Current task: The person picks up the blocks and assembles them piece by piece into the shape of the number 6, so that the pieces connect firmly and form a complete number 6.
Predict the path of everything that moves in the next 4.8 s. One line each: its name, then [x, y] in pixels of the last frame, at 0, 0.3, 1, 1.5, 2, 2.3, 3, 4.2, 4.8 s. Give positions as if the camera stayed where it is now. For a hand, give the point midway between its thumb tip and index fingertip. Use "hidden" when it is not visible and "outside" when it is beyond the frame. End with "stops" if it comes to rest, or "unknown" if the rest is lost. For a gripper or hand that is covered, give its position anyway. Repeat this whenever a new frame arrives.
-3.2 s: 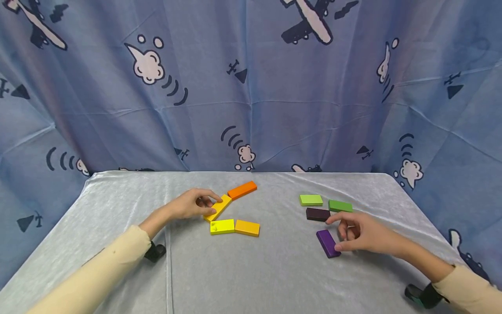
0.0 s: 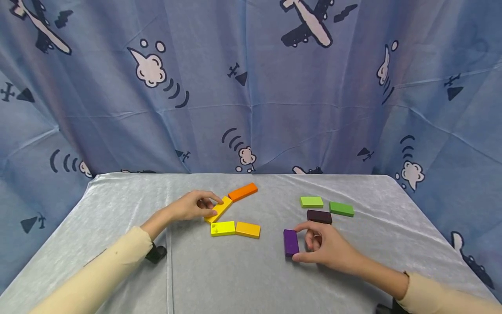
purple block: [291, 243] [284, 244] [271, 251] [266, 253] [264, 253] stops
right hand: [302, 244] [294, 245] [282, 252] [276, 253] [274, 253] [273, 253] [272, 253] [271, 252] [275, 250]

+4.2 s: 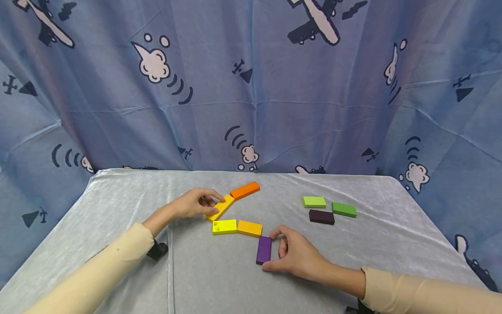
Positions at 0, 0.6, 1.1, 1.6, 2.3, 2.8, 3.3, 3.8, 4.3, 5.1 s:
right hand: [274, 252] [278, 250] [292, 245] [311, 231] [345, 207] [355, 203] [353, 204] [352, 209] [351, 209] [345, 209]

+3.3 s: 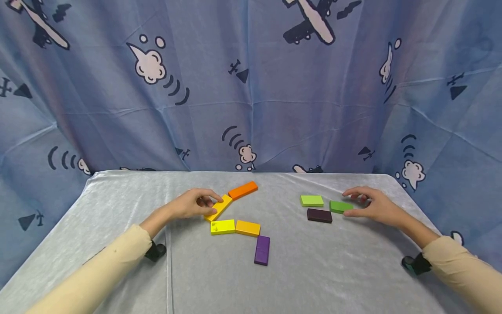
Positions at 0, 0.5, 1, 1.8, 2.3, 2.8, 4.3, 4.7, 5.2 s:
darker green block: [341, 208] [342, 207] [341, 207] [335, 206] [324, 211] [308, 217] [265, 246] [255, 253] [250, 258]
right hand: [351, 203] [349, 208] [348, 208] [342, 208] [331, 211] [315, 219] [272, 247] [263, 255] [258, 260]

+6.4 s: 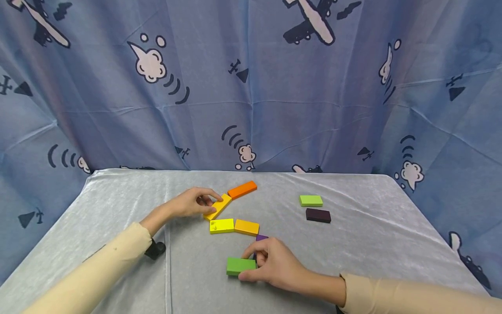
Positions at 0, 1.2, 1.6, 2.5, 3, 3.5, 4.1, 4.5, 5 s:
right hand: [248, 269] [247, 274] [251, 273] [256, 271] [256, 270] [256, 270] [255, 269] [256, 269] [269, 260]

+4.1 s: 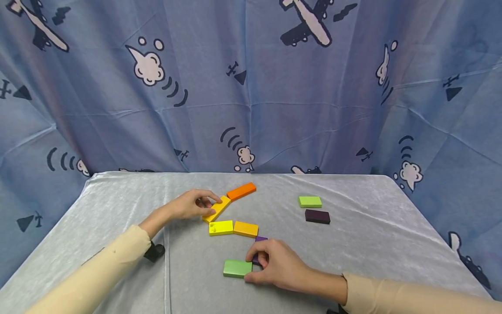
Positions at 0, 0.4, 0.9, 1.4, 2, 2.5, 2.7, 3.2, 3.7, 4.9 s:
dark brown block: [317, 216] [317, 216] [317, 216] [317, 216] [317, 216] [317, 216] [317, 216] [317, 215] [317, 213] [276, 223]
right hand: [254, 271] [254, 271] [268, 261] [301, 242] [330, 217] [332, 216] [329, 216] [327, 217] [327, 214] [288, 224]

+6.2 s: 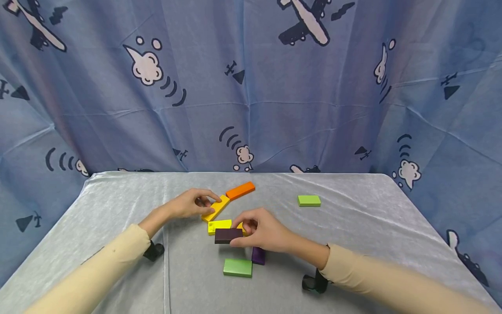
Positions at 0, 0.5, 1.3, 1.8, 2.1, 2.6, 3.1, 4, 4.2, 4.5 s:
dark brown block: [228, 235] [220, 240] [210, 250] [207, 253] [208, 253] [206, 257] stops
right hand: [240, 238] [232, 242] [220, 254] [217, 256] [217, 256] [216, 259] [217, 257] [213, 259] stops

